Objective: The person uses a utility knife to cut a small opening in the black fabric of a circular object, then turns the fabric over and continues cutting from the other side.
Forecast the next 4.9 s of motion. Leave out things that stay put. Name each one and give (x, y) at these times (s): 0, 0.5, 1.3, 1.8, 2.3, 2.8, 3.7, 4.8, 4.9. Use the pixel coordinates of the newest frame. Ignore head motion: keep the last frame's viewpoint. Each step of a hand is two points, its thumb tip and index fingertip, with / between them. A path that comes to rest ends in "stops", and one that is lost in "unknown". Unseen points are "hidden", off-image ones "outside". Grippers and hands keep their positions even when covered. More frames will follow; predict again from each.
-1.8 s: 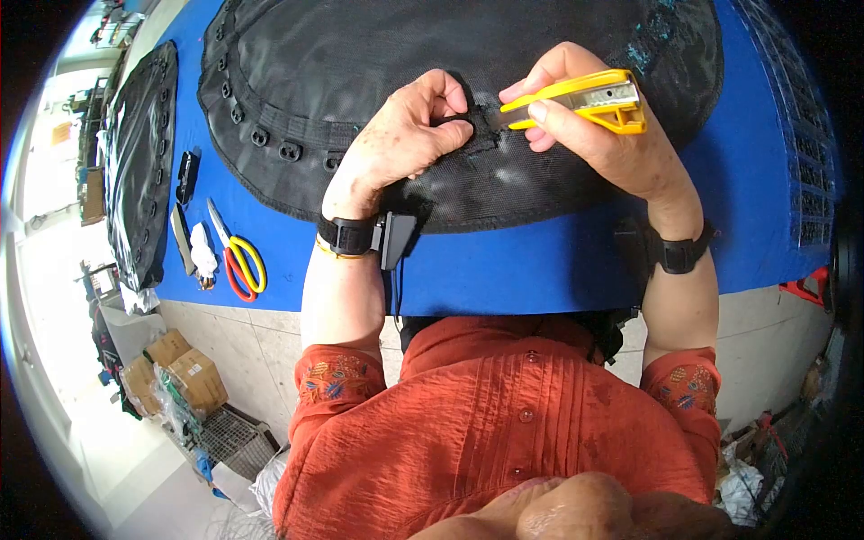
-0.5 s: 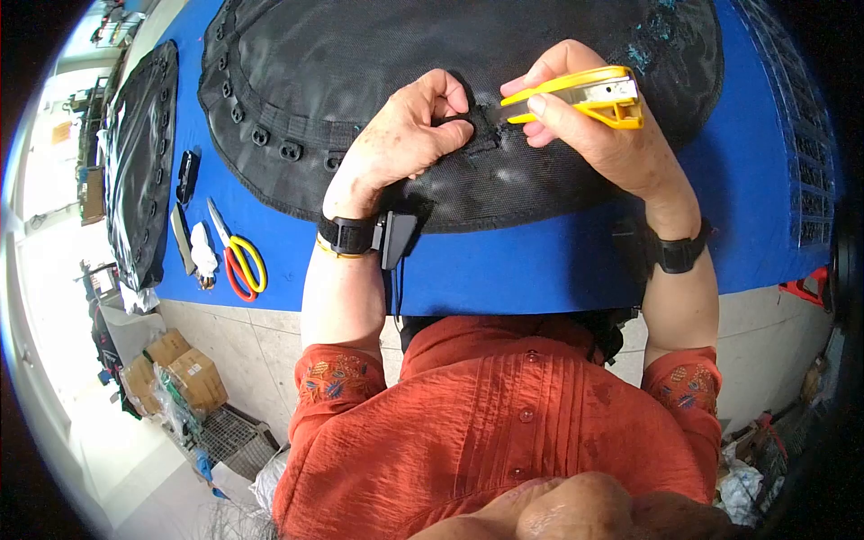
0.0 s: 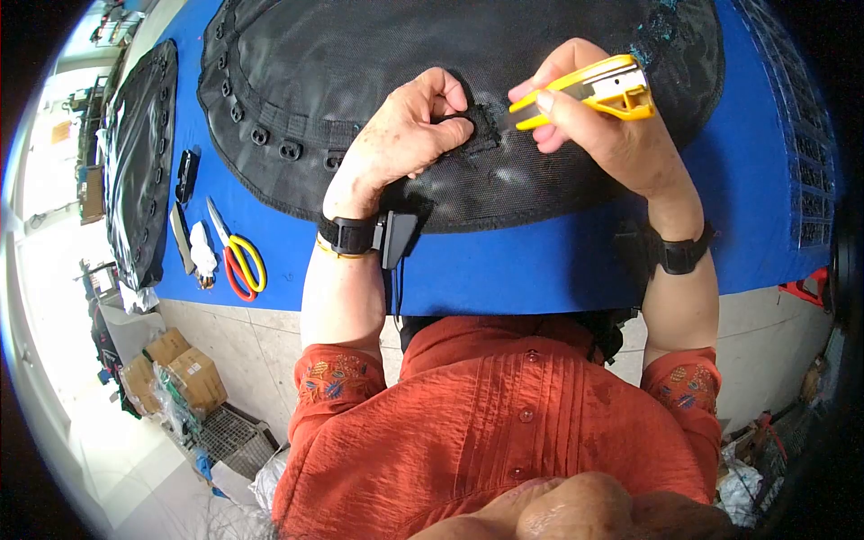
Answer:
yellow utility knife: (582, 93) (570, 94) (569, 98) (580, 101) (576, 110) (582, 89) (585, 91) (601, 191) (604, 202)
round black trampoline mat: (459, 65) (458, 63) (459, 63) (459, 63) (458, 64) (456, 62) (479, 24) (434, 23) (432, 21)
left hand: (473, 129)/(462, 110) (471, 128)/(459, 113) (472, 124)/(456, 120) (472, 126)/(456, 117) (480, 126)/(457, 114) (476, 131)/(459, 120) (476, 126)/(453, 135) (462, 130)/(439, 138) (459, 135)/(434, 140)
right hand: (540, 98)/(544, 96) (533, 92)/(531, 83) (533, 102)/(533, 94) (533, 120)/(535, 107) (528, 128)/(535, 117) (550, 90)/(545, 96) (545, 91)/(552, 94) (582, 193)/(574, 157) (588, 202)/(583, 165)

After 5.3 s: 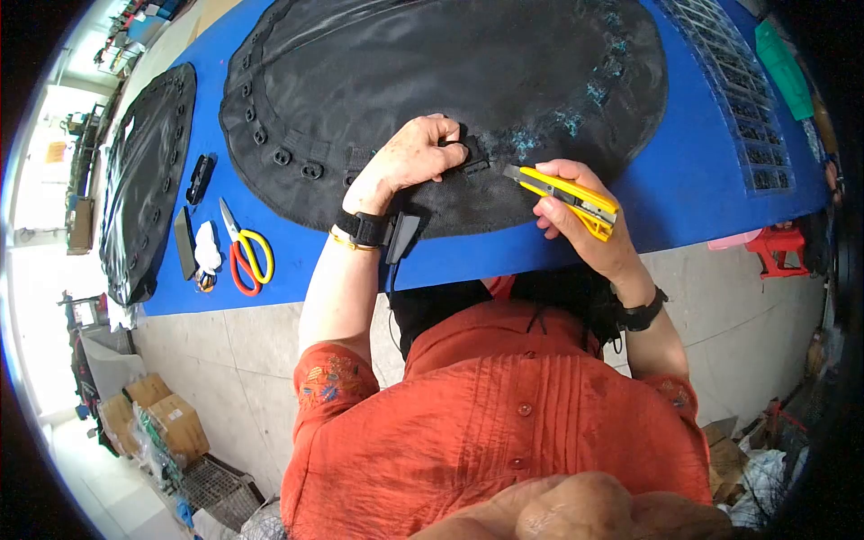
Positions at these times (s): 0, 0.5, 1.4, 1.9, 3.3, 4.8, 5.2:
yellow utility knife: (564, 196) (574, 194) (560, 197) (534, 182) (527, 180) (524, 177) (528, 183)
round black trampoline mat: (441, 73) (440, 78) (431, 83) stops
right hand: (546, 202)/(544, 169) (562, 199)/(572, 162) (569, 214)/(565, 184) (545, 201)/(539, 169) (534, 201)/(529, 170) stops

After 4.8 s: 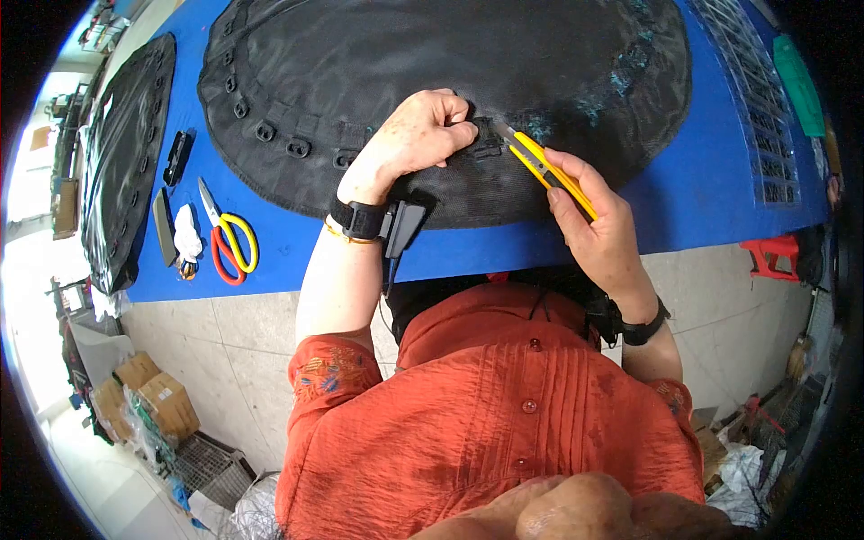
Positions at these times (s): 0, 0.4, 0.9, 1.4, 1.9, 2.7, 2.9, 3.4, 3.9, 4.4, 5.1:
yellow utility knife: (548, 170) (553, 179) (559, 192) (553, 177) (550, 178) (553, 198) (555, 185) (555, 182) (551, 192) (549, 193) (544, 164)
right hand: (552, 193)/(551, 157) (558, 201)/(554, 165) (566, 215)/(563, 177) (558, 198)/(555, 163) (557, 198)/(551, 160) (559, 217)/(555, 180) (561, 207)/(558, 169) (562, 204)/(556, 167) (560, 212)/(556, 177) (558, 214)/(553, 180) (550, 188)/(547, 153)

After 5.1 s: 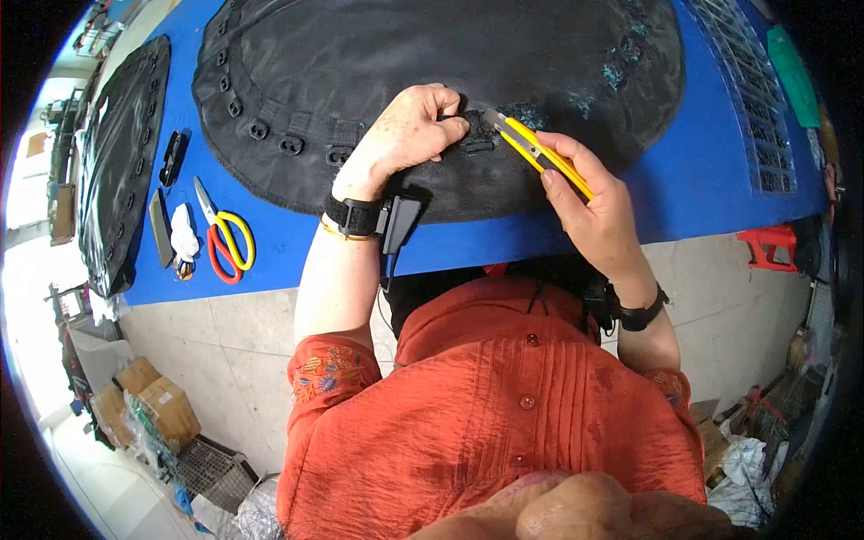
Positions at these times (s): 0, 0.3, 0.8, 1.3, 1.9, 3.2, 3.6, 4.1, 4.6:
yellow utility knife: (540, 153) (542, 158) (548, 181) (559, 186) (558, 183) (540, 183) (544, 186) (539, 185) (574, 178)
left hand: (468, 127)/(437, 130) (470, 125)/(441, 127) (468, 126)/(439, 129) (468, 123)/(446, 117) (480, 142)/(483, 129) (468, 133)/(462, 128) (469, 136)/(462, 132) (468, 136)/(463, 132) (474, 136)/(473, 127)
right hand: (547, 176)/(543, 142) (551, 176)/(543, 143) (554, 201)/(551, 163) (571, 211)/(566, 176) (570, 205)/(563, 174) (545, 210)/(543, 177) (552, 211)/(549, 180) (544, 210)/(543, 178) (583, 204)/(580, 171)

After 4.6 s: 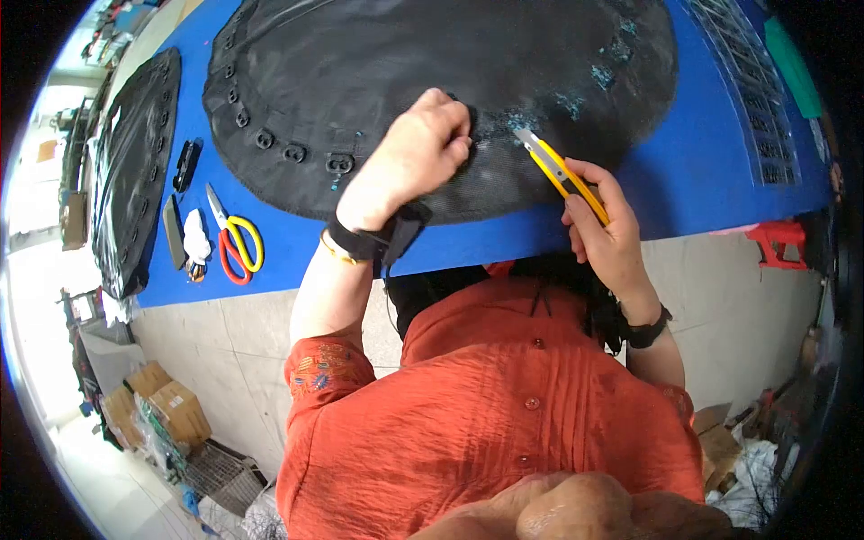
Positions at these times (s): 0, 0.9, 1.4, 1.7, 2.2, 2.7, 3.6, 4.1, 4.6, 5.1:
yellow utility knife: (562, 175) (566, 171) (584, 191) (584, 202) (583, 194) (588, 194) (546, 215) (539, 217) (537, 227) (538, 213)
round black trampoline mat: (440, 59) (427, 55) (456, 71) (465, 83) (454, 80) (415, 76) (445, 90) (452, 96) stops
left hand: (463, 140)/(462, 131) (477, 161)/(462, 143) (487, 181)/(479, 178) (489, 188)/(476, 187) stops
right hand: (571, 200)/(567, 168) (577, 191)/(571, 161) (596, 215)/(588, 182) (591, 225)/(590, 194) (593, 215)/(586, 182) (595, 214)/(593, 181) (553, 241)/(553, 198) (546, 238)/(546, 195) (545, 250)/(540, 207) (542, 238)/(542, 198)

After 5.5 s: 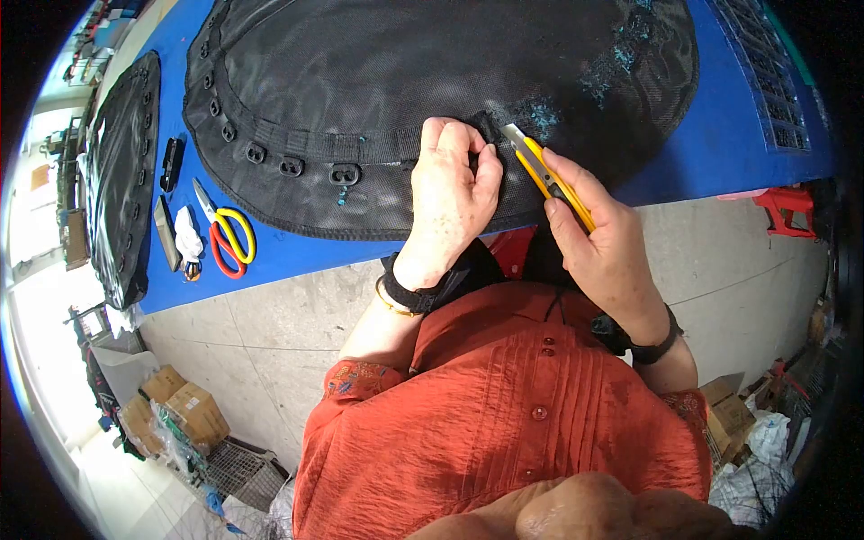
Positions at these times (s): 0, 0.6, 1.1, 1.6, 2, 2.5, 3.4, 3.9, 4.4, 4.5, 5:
yellow utility knife: (548, 175) (550, 170) (548, 172) (550, 184) (551, 197) (552, 216) (547, 224) (553, 217) (558, 211) stops
round black trampoline mat: (439, 57) (439, 58) (438, 57) (445, 55) (450, 51) (436, 46) (416, 43) (429, 40) (426, 30) (433, 28) (439, 16)
left hand: (489, 148)/(478, 149) (485, 150)/(476, 146) (488, 149)/(475, 147) (488, 148)/(476, 146) (490, 149)/(475, 149) (497, 149)/(485, 140) (493, 145)/(476, 145) (494, 147)/(488, 133) (494, 146)/(482, 139) stops
right hand: (556, 207)/(550, 160) (557, 200)/(555, 156) (556, 200)/(551, 156) (559, 206)/(554, 161) (559, 219)/(554, 174) (558, 239)/(558, 193) (547, 243)/(550, 200) (555, 241)/(560, 194) (562, 239)/(562, 187) (563, 240)/(561, 189) (565, 236)/(567, 179)

